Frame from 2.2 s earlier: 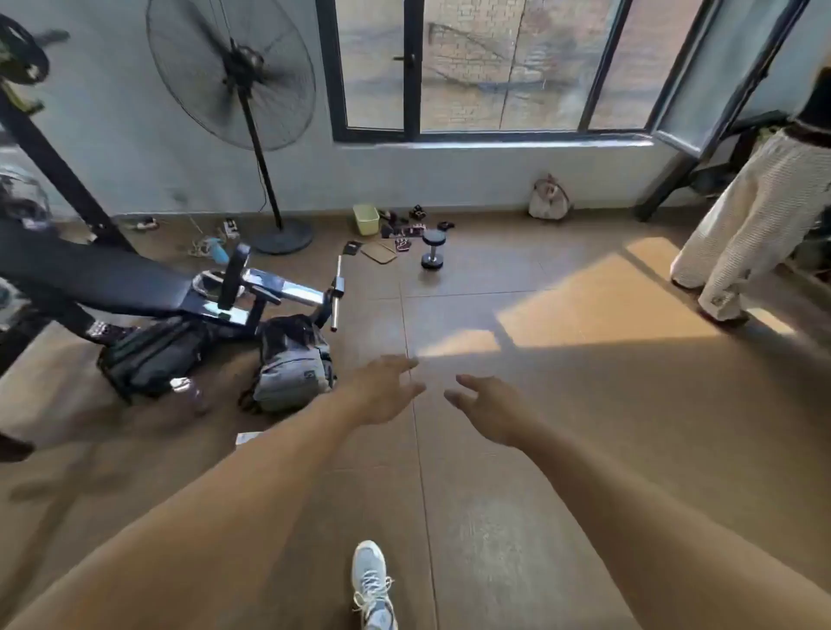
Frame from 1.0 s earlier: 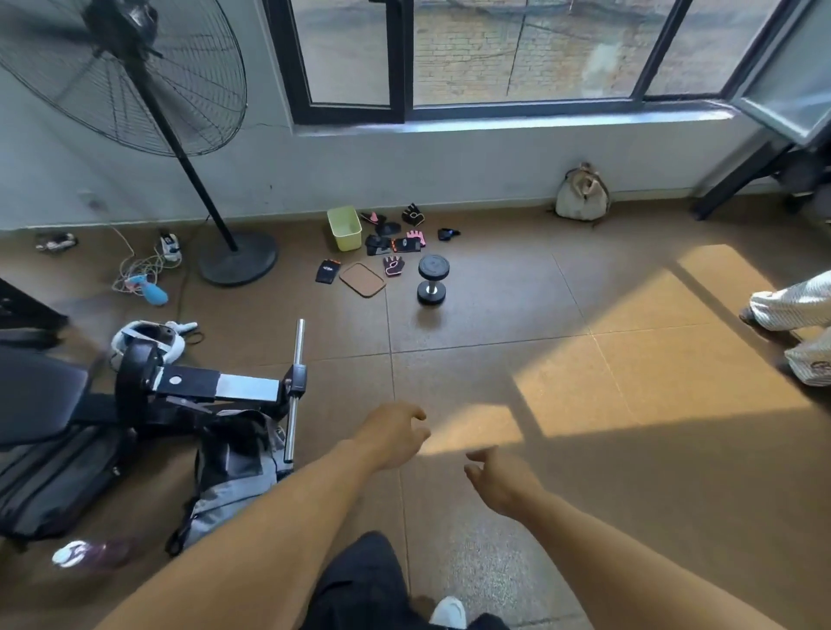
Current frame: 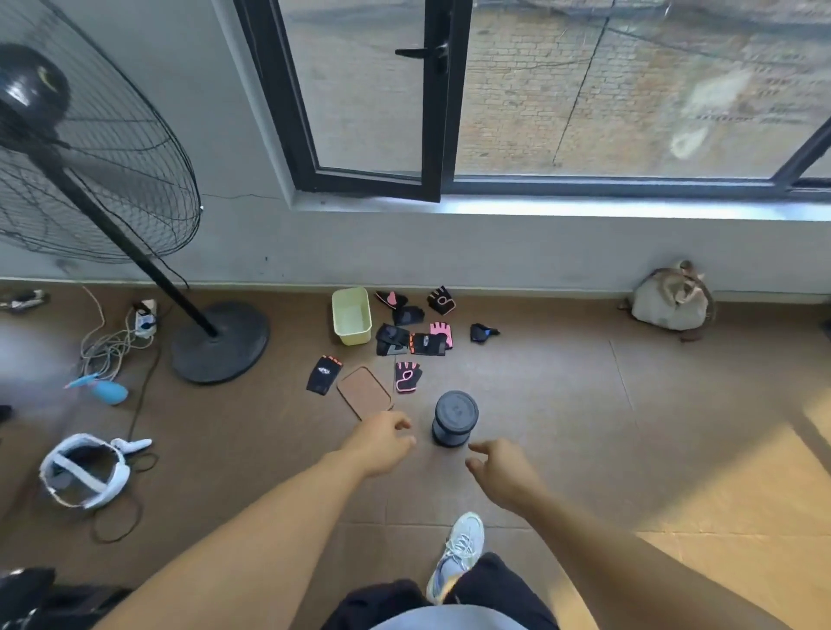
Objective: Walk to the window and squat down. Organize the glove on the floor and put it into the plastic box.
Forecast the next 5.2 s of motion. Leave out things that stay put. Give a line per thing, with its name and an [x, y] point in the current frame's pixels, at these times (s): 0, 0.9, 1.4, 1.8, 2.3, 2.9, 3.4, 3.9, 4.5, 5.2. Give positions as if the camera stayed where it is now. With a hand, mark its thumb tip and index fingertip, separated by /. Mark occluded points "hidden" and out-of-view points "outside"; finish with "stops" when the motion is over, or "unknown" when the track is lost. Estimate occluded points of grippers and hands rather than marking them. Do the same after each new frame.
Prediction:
black fingerless glove with pink trim: [408, 377] [408, 377] [408, 377] [408, 377] [408, 378] [383, 321] [394, 318] [410, 336] [402, 326] [407, 326]
pink fingerless glove with black cuff: [441, 334] [441, 334] [441, 334] [441, 334] [441, 334] hidden hidden [438, 323] [398, 309] [398, 309]
blue and black fingerless glove: [483, 333] [483, 333] [483, 333] [483, 333] [483, 333] [483, 333] [483, 333] [483, 333] [483, 333] [435, 336]
left hand: [413, 438]/[410, 428] [381, 271]/[377, 276] [367, 287]/[363, 291] [368, 330]/[365, 329] [375, 318]/[378, 314] [381, 322]/[375, 320] [391, 318]/[389, 321] [409, 336]/[407, 335] [400, 330]/[401, 327] [404, 327]/[405, 328]
right hand: [474, 462]/[472, 450] [414, 262]/[412, 264] [397, 282]/[392, 287] [392, 340]/[385, 339] [413, 364]/[409, 363] [389, 321]/[384, 316] [423, 321]/[422, 318] [440, 333]/[445, 335] [435, 319]/[444, 315] [439, 330]/[438, 332]

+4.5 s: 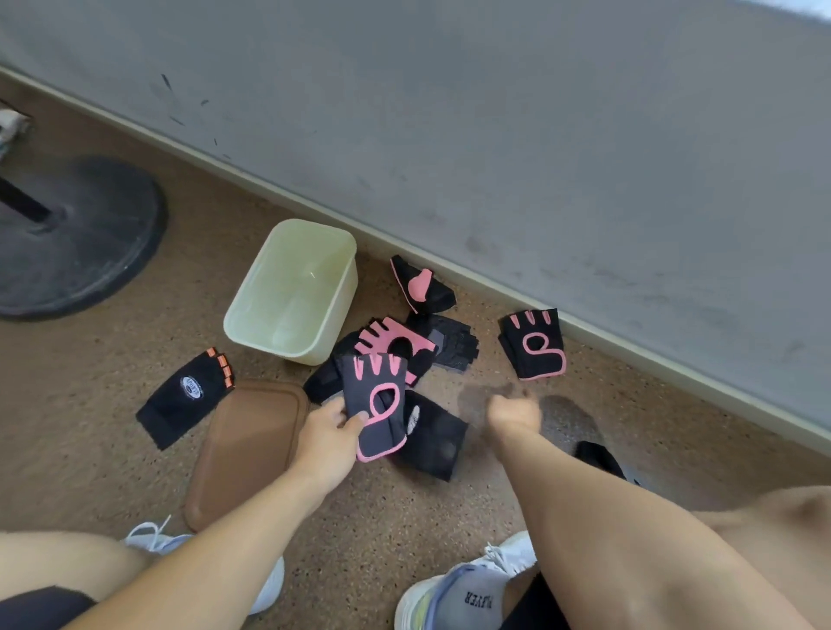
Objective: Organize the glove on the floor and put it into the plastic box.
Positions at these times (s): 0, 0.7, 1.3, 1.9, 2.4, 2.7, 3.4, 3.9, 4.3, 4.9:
black fingerless glove with pink trim: [377, 404] [397, 407] [244, 359] [266, 288] [230, 255] [198, 234] [241, 212] [251, 229] [148, 201] [107, 244]
pink fingerless glove with black cuff: [396, 343] [396, 343] [384, 353] [388, 345] [389, 359] [374, 292] [364, 376] stops
pink fingerless glove with black cuff: [421, 286] [421, 286] [421, 286] [421, 286] [421, 286] [421, 286] [421, 286] [407, 291] [358, 225] [335, 226]
blue and black fingerless glove: [601, 460] [477, 429] [332, 419] stops
left hand: [362, 416]/[371, 407] [379, 412]/[387, 409] [257, 336]/[233, 351] [254, 295]/[257, 312] [219, 270]/[245, 263] [199, 244]/[223, 245] [245, 232]/[254, 235] [251, 250]/[257, 248] [157, 223]/[172, 225] [138, 238]/[141, 248]
right hand: [494, 398]/[522, 392] [491, 425]/[490, 422] [403, 375]/[402, 356] [403, 361]/[419, 330] [398, 381]/[408, 385] [374, 321]/[376, 318] [398, 324]/[405, 306] [422, 303]/[422, 306] [375, 238]/[365, 226] [364, 258]/[332, 225]

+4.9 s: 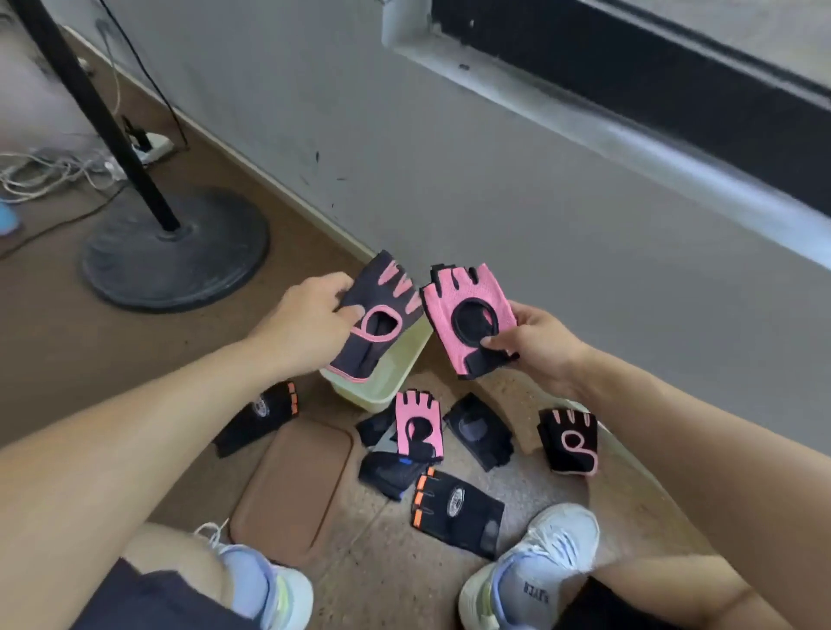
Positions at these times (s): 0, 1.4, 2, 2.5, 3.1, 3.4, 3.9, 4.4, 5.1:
black fingerless glove with pink trim: [377, 317] [435, 359] [422, 318] [378, 260] [351, 291] [358, 289] [372, 280] [395, 296] hidden
black fingerless glove with pink trim: [569, 440] [567, 441] [484, 327] [463, 260] [415, 289] [427, 290] [433, 299] [439, 326] [408, 419]
pink fingerless glove with black cuff: [470, 320] [450, 396] stops
pale green plastic box: [390, 368] [390, 368] [390, 368] [390, 368] [390, 368] [390, 368] [390, 368] [390, 368] [383, 337]
left hand: [356, 304]/[359, 312] [435, 343]/[439, 345] [401, 307]/[412, 302] [358, 253]/[369, 245] [376, 284]/[418, 302] [345, 226]/[418, 258] [423, 274]/[422, 276] [423, 336]/[434, 304] [340, 381]/[354, 310]
right hand: [487, 349]/[469, 319] [560, 457]/[581, 464] [473, 338]/[479, 332] [475, 278]/[453, 260] [426, 309]/[401, 276] [443, 313]/[427, 291] [444, 323]/[436, 293] [428, 311]/[478, 259] [411, 404]/[409, 374]

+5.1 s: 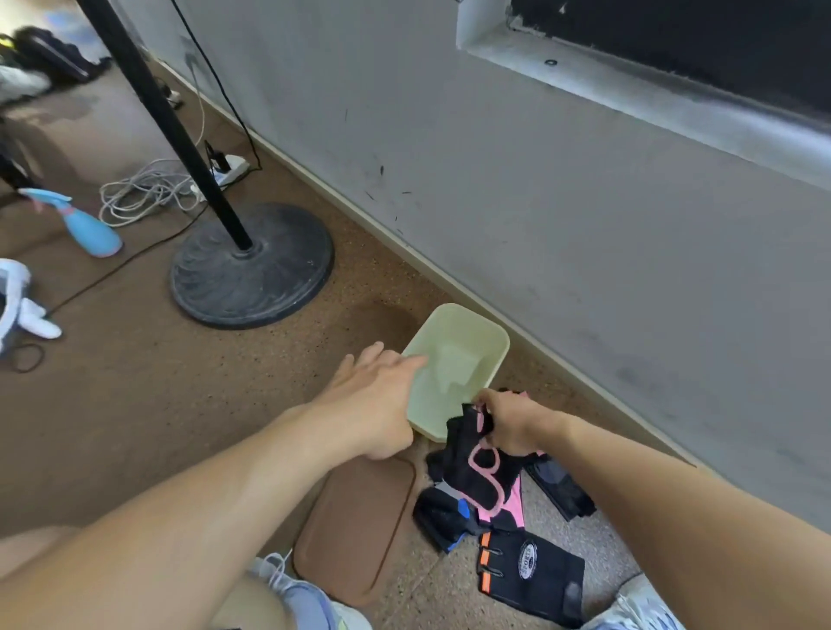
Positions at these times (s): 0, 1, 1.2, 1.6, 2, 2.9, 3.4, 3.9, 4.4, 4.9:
black fingerless glove with pink trim: [479, 457] [493, 483] [494, 464] [463, 405] [450, 407] [440, 416] [457, 419] stops
pink fingerless glove with black cuff: [505, 507] [505, 507] [505, 507] [505, 507] [505, 507] [505, 507] [505, 507] [502, 505] [491, 507] [562, 431]
pink fingerless glove with black cuff: [528, 436] [528, 436] [528, 436] [528, 436] [528, 436] [528, 436] [528, 436] [528, 436] [541, 491] [594, 395]
pale green plastic box: [453, 368] [472, 399] [462, 407] [476, 406] [471, 385] [463, 384] [459, 382] [496, 391] stops
left hand: [409, 426]/[423, 343] [431, 443]/[438, 375] [422, 451]/[419, 387] [417, 424]/[396, 425] [418, 430]/[417, 427] [411, 431]/[408, 415] [422, 434]/[437, 449] [469, 507]/[458, 503] [462, 510]/[457, 505] [561, 467]/[556, 397]
right hand: [482, 441]/[479, 405] [511, 459]/[504, 452] [505, 443]/[499, 430] [479, 401]/[472, 394] [470, 404]/[475, 387] [470, 398]/[462, 390] [512, 365]/[496, 345] [505, 542]/[534, 489] [503, 536]/[523, 517] [558, 430]/[573, 425]

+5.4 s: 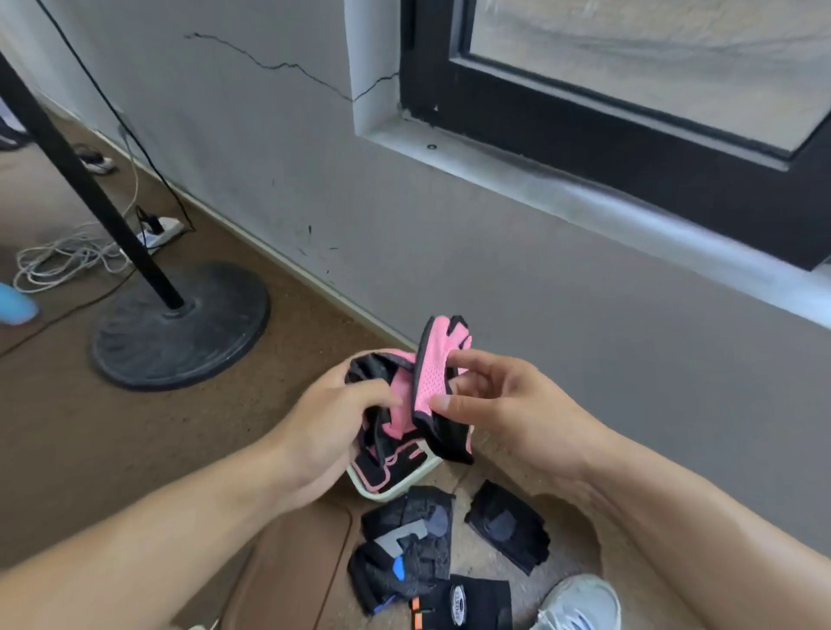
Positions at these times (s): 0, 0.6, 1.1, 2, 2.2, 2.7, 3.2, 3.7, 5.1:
pink fingerless glove with black cuff: [383, 396] [375, 413] hidden hidden hidden hidden hidden hidden hidden
pink fingerless glove with black cuff: [441, 383] [425, 371] [403, 400] [413, 419] [410, 438] [431, 417] [404, 454] [415, 442] [379, 439]
left hand: [396, 414]/[414, 388] [376, 403]/[400, 396] [379, 403]/[396, 398] [405, 415]/[414, 407] [401, 412]/[413, 410] [407, 417]/[405, 395] [405, 437]/[415, 413] [400, 434]/[399, 443] [351, 476]/[333, 446]
right hand: [432, 409]/[435, 368] [394, 426]/[400, 399] [447, 382]/[443, 355] [449, 402]/[442, 390] [464, 415]/[453, 350] [457, 393]/[459, 404] [412, 435]/[414, 385] [433, 417]/[438, 405] [376, 463]/[365, 457]

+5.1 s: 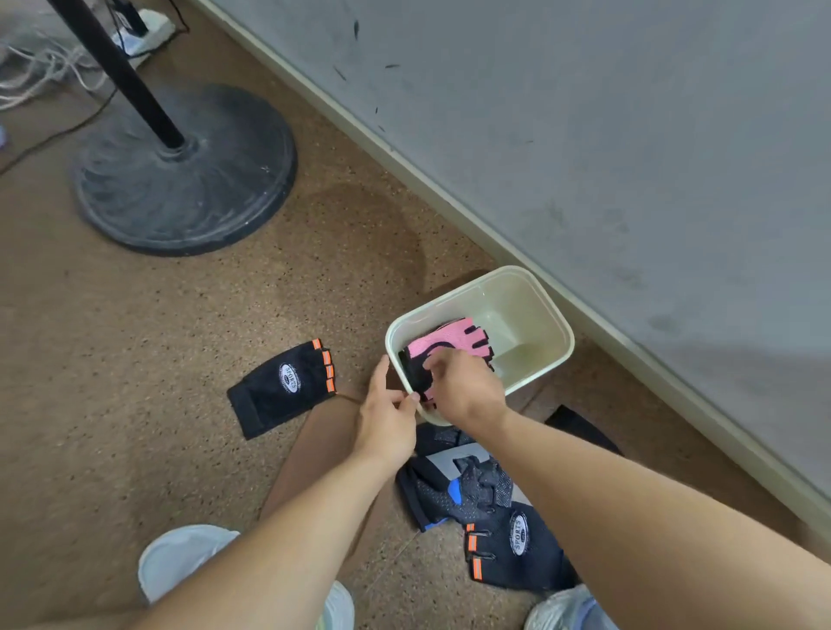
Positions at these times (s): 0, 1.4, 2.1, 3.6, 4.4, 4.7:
pink fingerless glove with black cuff: [445, 349] [453, 366] [453, 366] [453, 366] [453, 366] hidden
blue and black fingerless glove: [439, 494] [435, 498] [482, 525] [798, 506] outside [695, 588]
black and gray fingerless glove: [451, 455] [451, 455] [470, 474] [555, 426] [500, 300] [588, 372]
left hand: [411, 393]/[388, 352] [413, 562]/[429, 525] [471, 457]/[446, 466] [565, 368]/[616, 336] [496, 285]/[515, 291] [590, 414]/[607, 407]
right hand: [442, 379]/[425, 368] [472, 495]/[477, 443] [513, 526]/[501, 502] [707, 426]/[750, 319] [699, 556]/[633, 496] [678, 489]/[726, 372]

